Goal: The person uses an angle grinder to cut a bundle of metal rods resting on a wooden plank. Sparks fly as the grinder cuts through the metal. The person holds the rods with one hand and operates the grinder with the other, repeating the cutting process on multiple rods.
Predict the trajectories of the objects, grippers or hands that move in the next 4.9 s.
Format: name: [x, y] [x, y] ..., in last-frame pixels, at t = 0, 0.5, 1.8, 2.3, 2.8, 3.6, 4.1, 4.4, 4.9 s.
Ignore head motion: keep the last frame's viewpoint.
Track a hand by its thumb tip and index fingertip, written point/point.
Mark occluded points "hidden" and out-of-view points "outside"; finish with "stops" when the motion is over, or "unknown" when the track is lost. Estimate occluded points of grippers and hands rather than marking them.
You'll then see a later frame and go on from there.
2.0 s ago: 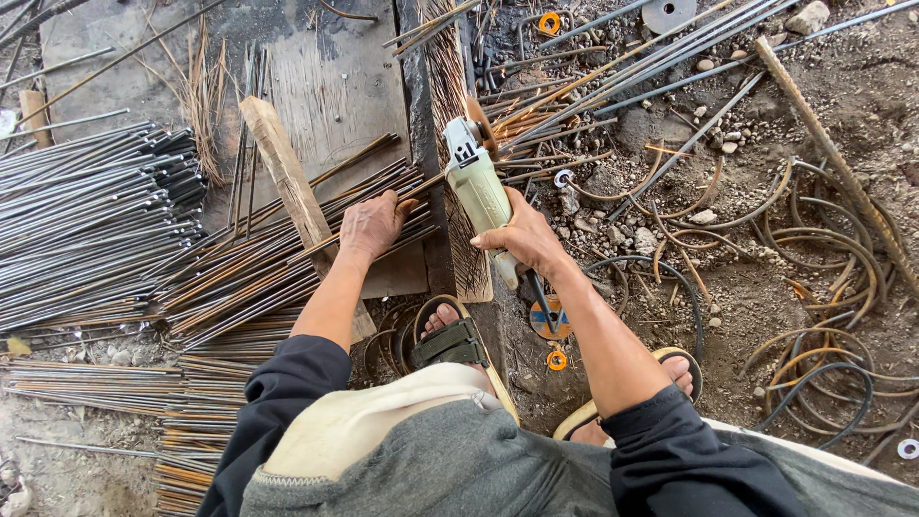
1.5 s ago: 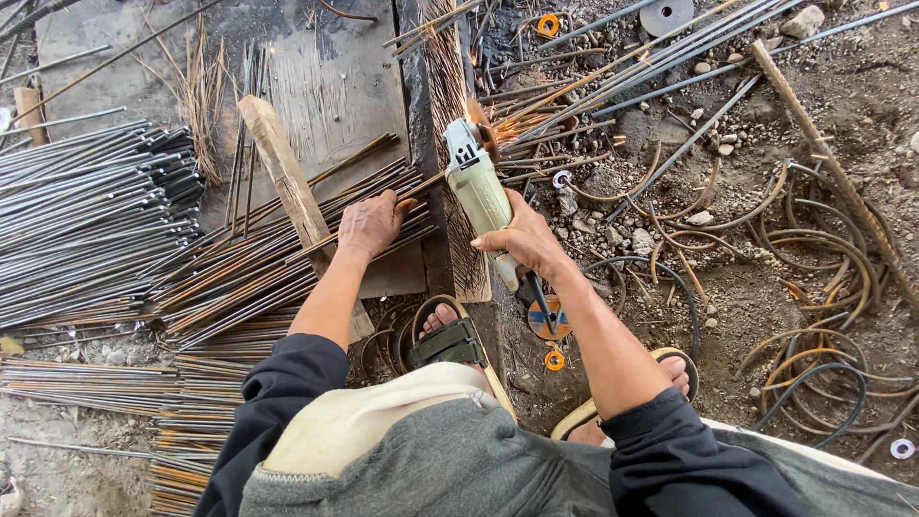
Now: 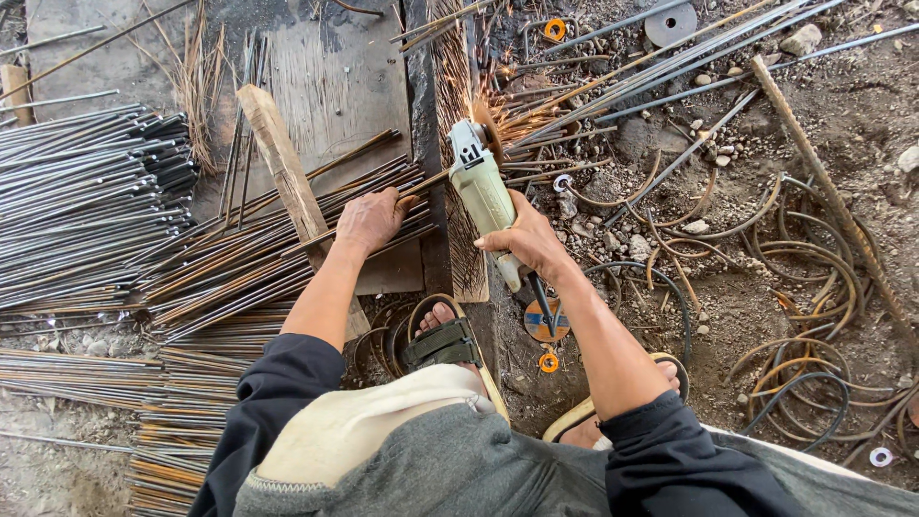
pale green angle grinder: [481, 190] [481, 190] [483, 164] [494, 161] [624, 105] [711, 148] [703, 143] [703, 145] [694, 144]
small bundle of metal rods: [415, 188] [416, 190] [226, 148] [239, 137] stops
bundle of long metal rods: hidden hidden [629, 53] [629, 53] [629, 53] [629, 53] [644, 41] [654, 39] [646, 42]
left hand: [411, 196]/[392, 208] [411, 199]/[393, 213] [233, 142]/[236, 151] [233, 127]/[236, 134] [478, 48]/[490, 56] [584, 101]/[585, 79] [610, 100]/[586, 69] [593, 80]/[595, 84] [610, 76]/[593, 90]
right hand: [471, 242]/[494, 191] [475, 243]/[498, 191] [470, 216]/[495, 181] [476, 208]/[499, 177] [589, 169]/[608, 139] [657, 188]/[719, 176] [657, 194]/[679, 172] [659, 200]/[674, 179] [651, 200]/[669, 175]

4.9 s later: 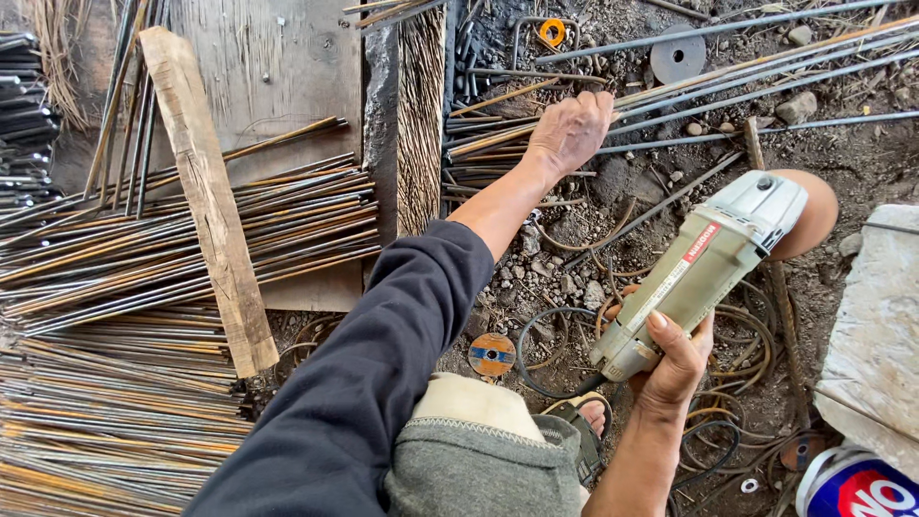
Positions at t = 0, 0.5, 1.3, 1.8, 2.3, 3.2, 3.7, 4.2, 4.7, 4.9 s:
pale green angle grinder: [707, 264] [716, 264] [622, 193] [442, 233] [417, 236] [413, 232] [417, 240] stops
bundle of long metal rods: [668, 95] [665, 95] [473, 178] [507, 171] [515, 167] [504, 164] [505, 172] [511, 171] stops
left hand: [615, 110]/[594, 120] [633, 100]/[621, 130] [327, 224]/[302, 225] [344, 222]/[309, 226] [343, 218]/[309, 223] [335, 215]/[311, 217] [343, 218]/[311, 220] stops
right hand: [651, 322]/[668, 278] [652, 328]/[673, 272] [568, 275]/[597, 215] [418, 318]/[466, 238] [399, 317]/[447, 242] [392, 307]/[440, 234] [393, 321]/[443, 244] [396, 318]/[440, 242] [388, 309]/[437, 233] [395, 316]/[442, 238]

